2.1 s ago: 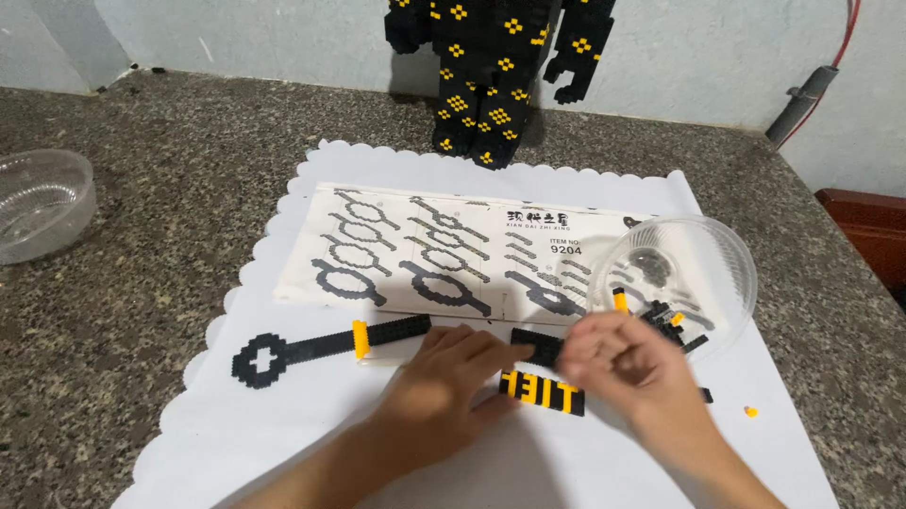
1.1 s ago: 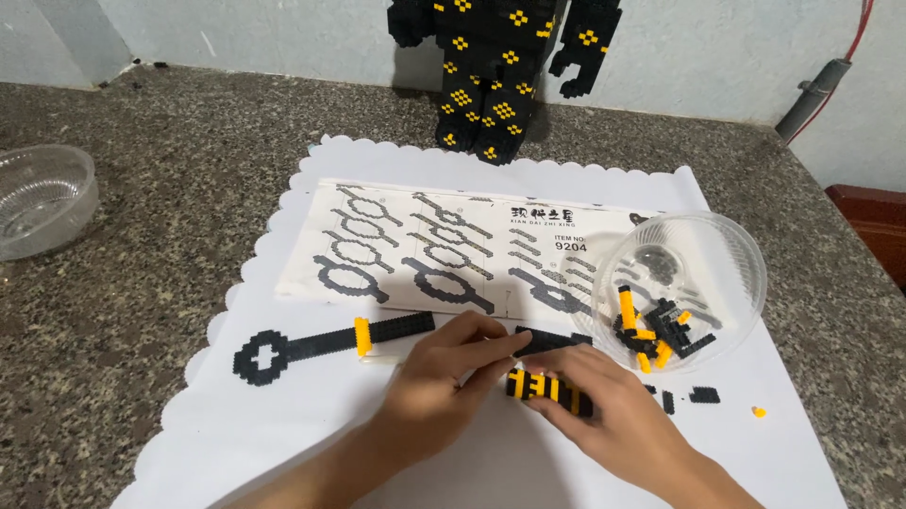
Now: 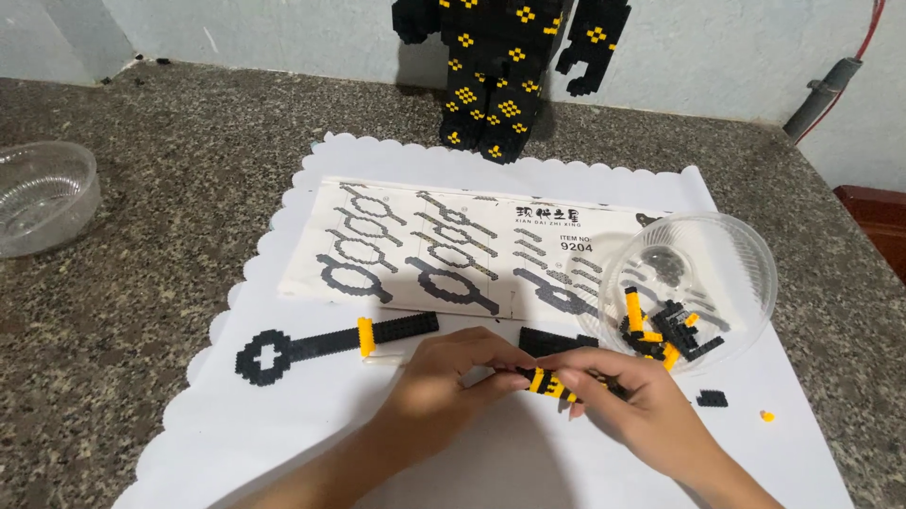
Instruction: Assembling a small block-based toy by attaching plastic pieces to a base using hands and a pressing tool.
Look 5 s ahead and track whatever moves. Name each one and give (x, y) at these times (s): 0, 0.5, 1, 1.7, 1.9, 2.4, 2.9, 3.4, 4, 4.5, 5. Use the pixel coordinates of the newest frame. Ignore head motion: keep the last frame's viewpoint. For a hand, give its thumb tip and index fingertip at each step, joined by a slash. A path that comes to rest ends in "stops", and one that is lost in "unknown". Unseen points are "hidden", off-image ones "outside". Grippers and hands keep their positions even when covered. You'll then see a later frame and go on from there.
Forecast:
white plastic pressing tool: (388, 361) (388, 361) (388, 361) (388, 361) (388, 361) (388, 361) (388, 361) (388, 361) (478, 361) (476, 350) (514, 352)
left hand: (523, 378)/(533, 367) (517, 374)/(528, 360) (518, 385)/(523, 376) (516, 388)/(517, 395) (513, 391)/(515, 393) (519, 390)/(510, 397) (474, 399)/(511, 398) (518, 388)/(509, 399) (472, 388)/(474, 358) (471, 351)/(480, 354) (503, 352)/(509, 359)
right hand: (564, 377)/(541, 377) (539, 402)/(531, 381) (545, 400)/(529, 377) (543, 401)/(530, 386) (540, 401)/(533, 389) (538, 401)/(528, 386) (540, 400)/(531, 388) (541, 401)/(531, 389) (542, 404)/(529, 387) (543, 402)/(528, 385) (540, 400)/(521, 375)

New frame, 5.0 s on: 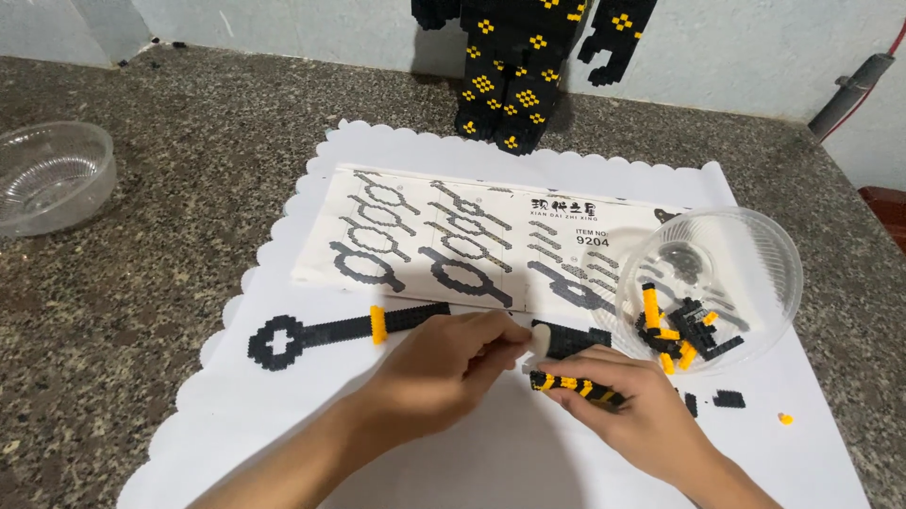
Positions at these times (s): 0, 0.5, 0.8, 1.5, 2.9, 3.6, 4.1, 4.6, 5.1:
white plastic pressing tool: (538, 344) (547, 369) (538, 371) (538, 369) (501, 390) (507, 379) (525, 370) (536, 376) (534, 366)
left hand: (521, 344)/(525, 352) (521, 374)/(530, 378) (525, 373)/(501, 393) (539, 366)/(519, 391) (518, 369)/(528, 360) (502, 374)/(529, 352) (515, 365)/(519, 374) (521, 379)/(525, 389) (526, 373)/(531, 382)
right hand: (554, 395)/(536, 369) (554, 397)/(549, 389) (556, 394)/(548, 385) (553, 397)/(548, 390) (569, 374)/(546, 359) (567, 381)/(547, 368) (564, 395)/(548, 374) stops

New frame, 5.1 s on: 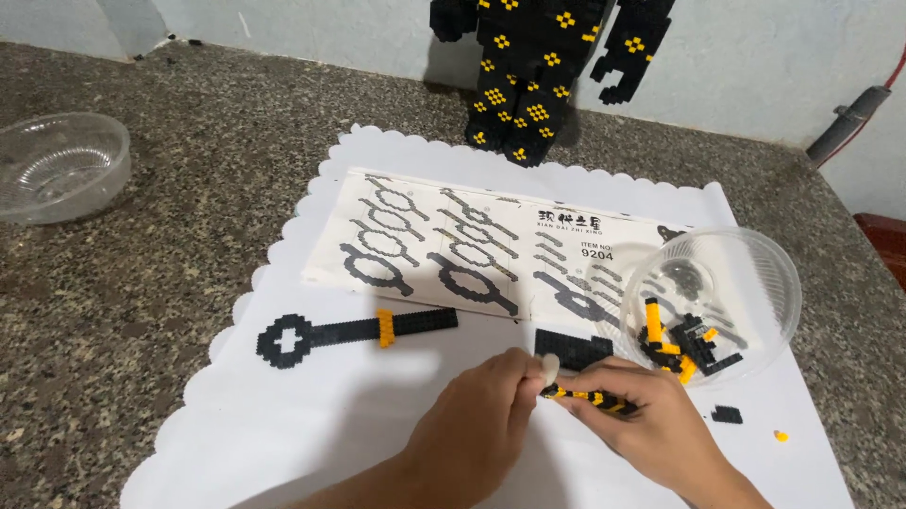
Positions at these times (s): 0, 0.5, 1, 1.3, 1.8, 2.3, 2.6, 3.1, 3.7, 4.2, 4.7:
white plastic pressing tool: (549, 369) (543, 373) (542, 367) (528, 352) (542, 359) (535, 356) (537, 352) (536, 360) (521, 346) (537, 339) (537, 329)
left hand: (533, 377)/(537, 387) (526, 382)/(520, 399) (526, 377)/(517, 396) (519, 366)/(525, 355) (551, 381)/(548, 361) (550, 377)/(538, 360) (547, 369)/(539, 364) (532, 374)/(536, 363) (518, 356)/(517, 364) (533, 349)/(545, 324) (527, 334)/(544, 313)
right hand: (569, 403)/(555, 386) (568, 402)/(553, 379) (569, 405)/(557, 386) (571, 404)/(553, 383) (577, 407)/(572, 386) (575, 404)/(573, 378) (574, 396)/(567, 372) (563, 396)/(555, 373) (568, 399)/(564, 362) (580, 393)/(579, 362) (592, 390)/(582, 356)

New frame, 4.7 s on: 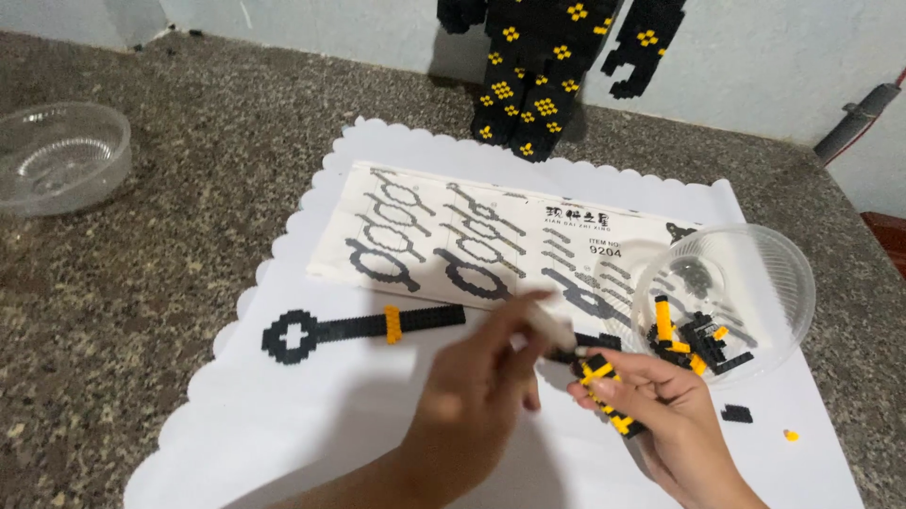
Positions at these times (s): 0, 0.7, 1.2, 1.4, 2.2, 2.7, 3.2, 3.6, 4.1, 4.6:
white plastic pressing tool: (551, 328) (542, 365) (543, 352) (527, 341) (534, 365) (534, 363) (538, 353) (547, 354) (553, 372) (508, 370)
left hand: (540, 333)/(557, 311) (535, 372)/(558, 334) (536, 357)/(551, 331) (520, 349)/(534, 344) (526, 369)/(537, 352) (531, 365)/(537, 347) (533, 359)/(543, 342) (537, 358)/(554, 342) (527, 394)/(559, 352) (514, 375)/(554, 343)
right hand: (600, 390)/(591, 355) (570, 396)/(556, 363) (569, 398)/(559, 372) (566, 398)/(556, 370) (567, 397)/(557, 369) (567, 391)/(558, 367) (568, 399)/(560, 375) (568, 399)/(558, 376) (570, 396)/(562, 372) (589, 388)/(578, 360)

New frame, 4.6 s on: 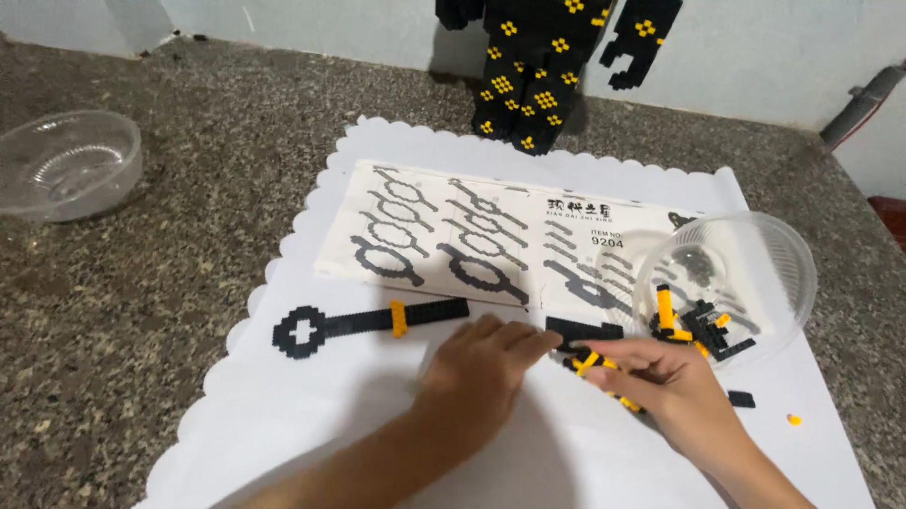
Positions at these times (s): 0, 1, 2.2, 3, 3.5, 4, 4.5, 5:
black and yellow lettered block plate: (604, 379) (607, 383) (601, 406) (608, 407) (609, 407) (608, 401) (614, 396) (601, 393)
white plastic pressing tool: (509, 361) (429, 359) stops
clear plastic bowl of blocks: (725, 291) (725, 291) (725, 291) (719, 285) (720, 290) (712, 288) (705, 284) (705, 284)
left hand: (515, 366)/(555, 334) (561, 373)/(563, 356) (559, 410)/(566, 386) (570, 409)/(575, 378) (571, 405)/(573, 378) (571, 405)/(574, 381) (597, 390)/(598, 349) (555, 351)/(565, 343)
right hand: (590, 377)/(578, 350) (600, 370)/(588, 337) (730, 308)/(721, 283) (695, 319)/(682, 292) (690, 321)/(677, 289) (689, 313)/(675, 287) (619, 360)/(611, 319) (577, 401)/(575, 377)

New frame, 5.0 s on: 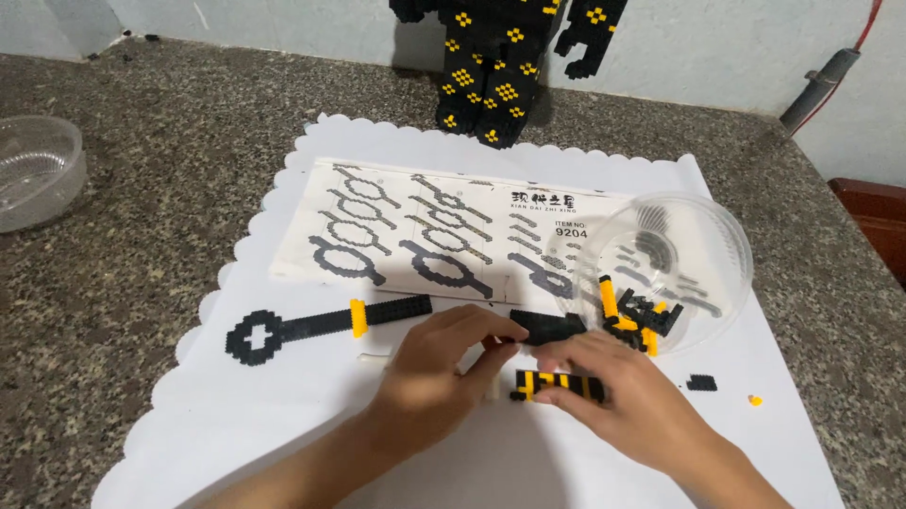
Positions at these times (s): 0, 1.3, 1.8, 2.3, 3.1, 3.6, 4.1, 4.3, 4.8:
left hand: (510, 345)/(521, 337) (526, 385)/(526, 392) (521, 386)/(525, 392) (525, 390)/(523, 392) (524, 394)/(525, 395) (526, 394)/(523, 396) (522, 391)/(522, 398) (516, 389)/(516, 400) (512, 394)/(519, 391)
right hand: (537, 395)/(537, 371) (544, 395)/(541, 395) (540, 395)/(545, 395) (540, 395)/(542, 396) (540, 399)/(548, 404) (537, 398)/(544, 404) (538, 395)/(542, 401) (539, 395)/(539, 401) (540, 394)/(546, 394)

